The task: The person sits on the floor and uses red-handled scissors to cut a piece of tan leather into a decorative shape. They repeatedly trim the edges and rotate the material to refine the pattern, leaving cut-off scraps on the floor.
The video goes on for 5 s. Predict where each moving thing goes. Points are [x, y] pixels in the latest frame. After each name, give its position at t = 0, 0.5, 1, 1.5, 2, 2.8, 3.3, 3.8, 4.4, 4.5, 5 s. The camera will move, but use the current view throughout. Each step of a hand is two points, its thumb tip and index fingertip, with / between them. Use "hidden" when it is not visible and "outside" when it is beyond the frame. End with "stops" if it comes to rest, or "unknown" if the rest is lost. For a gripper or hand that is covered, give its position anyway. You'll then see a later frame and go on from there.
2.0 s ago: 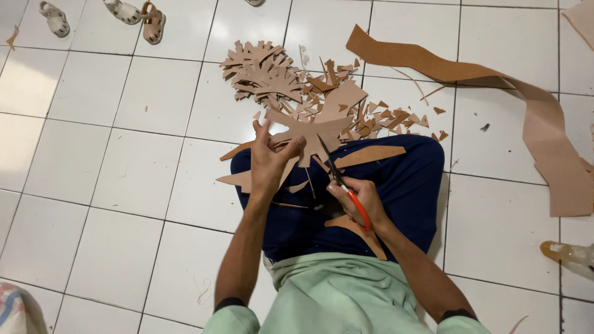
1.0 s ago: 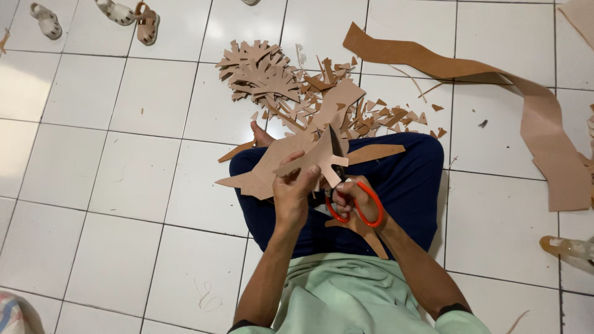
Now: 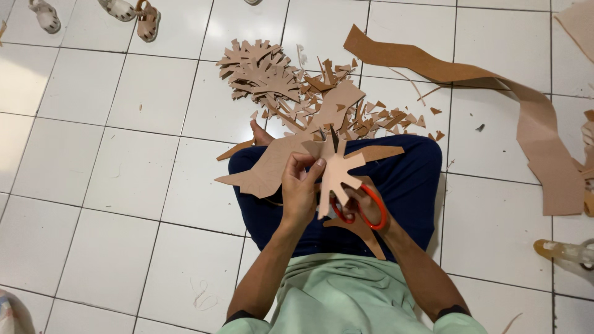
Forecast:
red-handled scissors: [351, 190] [353, 195] [379, 151] [340, 180] [337, 177] [343, 177] [344, 177] [349, 188] [352, 196] [352, 197] [342, 185]
tan leather cutout with narrow prongs: [335, 169] [343, 165] [324, 138] [299, 119] [305, 128] [319, 149] [320, 157] [331, 167] [340, 171] [340, 172] [326, 146]
left hand: [321, 160]/[314, 162] [325, 162]/[319, 164] [312, 153]/[303, 137] [302, 135]/[293, 120] [316, 150]/[305, 134] [317, 157]/[287, 123] [312, 161]/[301, 139] [318, 176]/[316, 166] [330, 157]/[322, 138] [330, 158]/[321, 140] [312, 134]/[310, 128]
right hand: [345, 184]/[335, 194] [341, 181]/[330, 192] [349, 155]/[349, 152] [337, 190]/[331, 193] [330, 184]/[329, 183] [338, 187]/[327, 183] [343, 185]/[340, 196] [348, 175]/[342, 191] [346, 183]/[336, 195] [343, 185]/[335, 196] [340, 179]/[333, 190]

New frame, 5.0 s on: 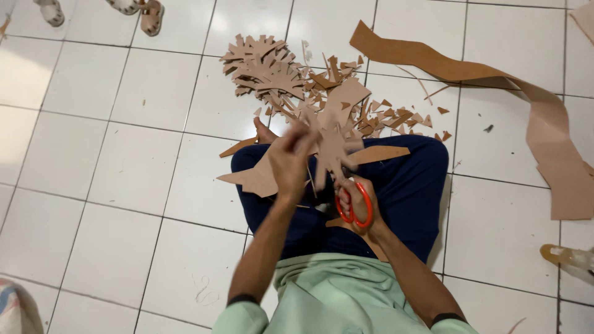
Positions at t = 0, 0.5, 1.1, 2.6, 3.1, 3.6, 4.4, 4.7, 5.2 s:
red-handled scissors: [346, 186] [345, 188] [344, 198] [331, 206] [321, 226] [320, 214] [331, 209] [335, 214] [341, 222]
tan leather cutout with narrow prongs: [330, 146] [274, 74] stops
short wavy tan leather strip: [302, 141] [309, 141] [324, 147] [314, 150] [303, 167] [303, 172] [322, 158] [326, 153] [329, 151]
left hand: [317, 134]/[315, 127] [279, 166]/[273, 145] [307, 155]/[307, 124] [295, 168]/[300, 147] [280, 184]/[290, 168] [274, 197]/[282, 177] [304, 185]/[302, 161] [311, 188]/[308, 162] [326, 188]/[319, 167]
right hand: [344, 180]/[337, 190] [341, 193]/[334, 202] [342, 208]/[335, 208] [344, 204]/[326, 224] [332, 224]/[321, 244] [318, 222]/[323, 229] [333, 214]/[331, 228] [331, 213]/[333, 230] [334, 213]/[327, 224]

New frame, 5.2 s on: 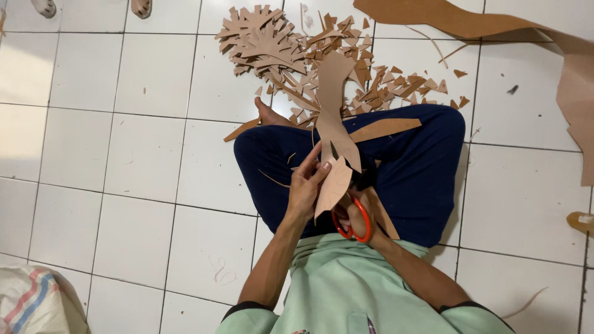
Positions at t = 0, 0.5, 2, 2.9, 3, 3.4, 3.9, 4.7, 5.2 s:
red-handled scissors: [347, 199] [306, 196] [395, 152] [352, 167] [350, 166] [356, 166] [372, 156] [342, 155] [346, 159]
short wavy tan leather strip: [331, 125] [301, 143] [296, 131] stops
fan-shaped tan leather piece: hidden hidden [351, 168] [303, 173] [303, 174] [330, 172] [268, 69] [285, 89] [286, 95]
left hand: [330, 165]/[322, 144] [276, 183]/[275, 172] unknown
right hand: [340, 191]/[333, 202] [305, 203]/[310, 216] [366, 162]/[376, 158] [345, 176]/[341, 172] [344, 178]/[341, 174] [350, 168]/[336, 178] [358, 163]/[360, 153] [336, 165]/[333, 158] [337, 166]/[339, 171]

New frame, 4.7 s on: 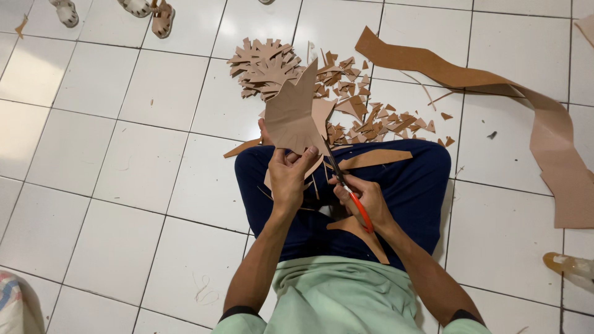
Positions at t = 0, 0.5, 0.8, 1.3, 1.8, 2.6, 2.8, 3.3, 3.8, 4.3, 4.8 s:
red-handled scissors: [341, 180] [343, 184] [345, 181] [346, 190] [349, 190] [353, 198] [354, 201] [362, 217] [352, 179] [342, 180] [340, 185]
fan-shaped tan leather piece: [295, 116] [295, 121] [308, 135] [306, 141] [311, 151] [321, 165] [323, 170] [338, 193] [271, 88] [278, 135] [265, 115]
left hand: [312, 148]/[305, 140] [306, 146]/[289, 129] [314, 154]/[307, 142] [312, 156]/[303, 138] [316, 158]/[306, 142] [321, 162]/[314, 148] [323, 165]/[313, 147] [330, 171]/[330, 153] [271, 124]/[266, 117] [312, 146]/[313, 143] [284, 140]/[265, 128]
right hand: [335, 188]/[332, 182] [335, 190]/[336, 195] [334, 186]/[327, 181] [334, 191]/[333, 199] [336, 190]/[332, 195] [339, 194]/[337, 200] [342, 196]/[339, 205] [348, 198]/[345, 208] [344, 185]/[339, 195] [336, 184]/[330, 188] [333, 192]/[332, 204]

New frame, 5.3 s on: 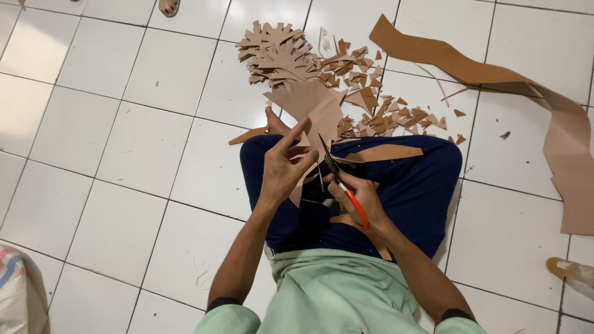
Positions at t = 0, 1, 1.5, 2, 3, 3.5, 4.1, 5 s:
red-handled scissors: [337, 177] [348, 181] [356, 185] [352, 173] [376, 155] [365, 168] [343, 181] [351, 182]
fan-shaped tan leather piece: [311, 109] [331, 127] [332, 136] [322, 143] [332, 155] [324, 116] [325, 116] [341, 139]
left hand: [318, 154]/[306, 120] [330, 161]/[318, 135] [313, 133]/[309, 118] [305, 152]/[301, 140] [318, 166]/[309, 157] [321, 143]/[317, 133] [312, 145]/[307, 131] [327, 157]/[325, 152]
right hand: [330, 186]/[326, 181] [340, 187]/[330, 185] [350, 191]/[340, 192] [351, 182]/[340, 187] [371, 158]/[360, 166] [350, 168]/[353, 159] [337, 189]/[333, 185] [344, 191]/[330, 180]

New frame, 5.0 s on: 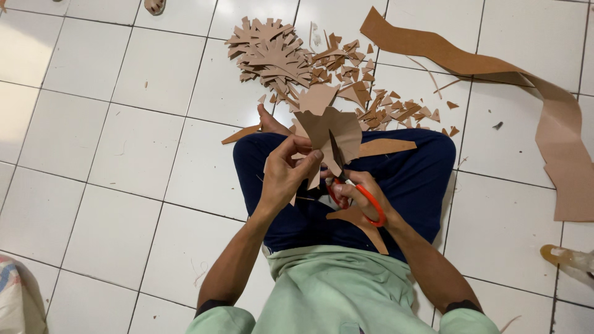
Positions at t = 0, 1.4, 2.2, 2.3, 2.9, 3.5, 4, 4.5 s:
red-handled scissors: [344, 177] [349, 179] [354, 178] [355, 179] [339, 176] [333, 186] stops
fan-shaped tan leather piece: [332, 135] [328, 154] [316, 155] [310, 151] [293, 147] [305, 132] [308, 137] [322, 150]
left hand: [319, 154]/[317, 149] [309, 162]/[309, 161] [297, 162]/[294, 147] [288, 158]/[284, 138] [307, 156]/[309, 153] [301, 154]/[299, 135] [303, 159]/[300, 133] [310, 162]/[310, 150]
right hand: [338, 187]/[324, 176] [347, 184]/[333, 188] [348, 181]/[345, 186] [347, 183]/[347, 194] [332, 183]/[327, 190] [327, 195]/[324, 190] [328, 197]/[327, 200] [328, 196]/[320, 191]

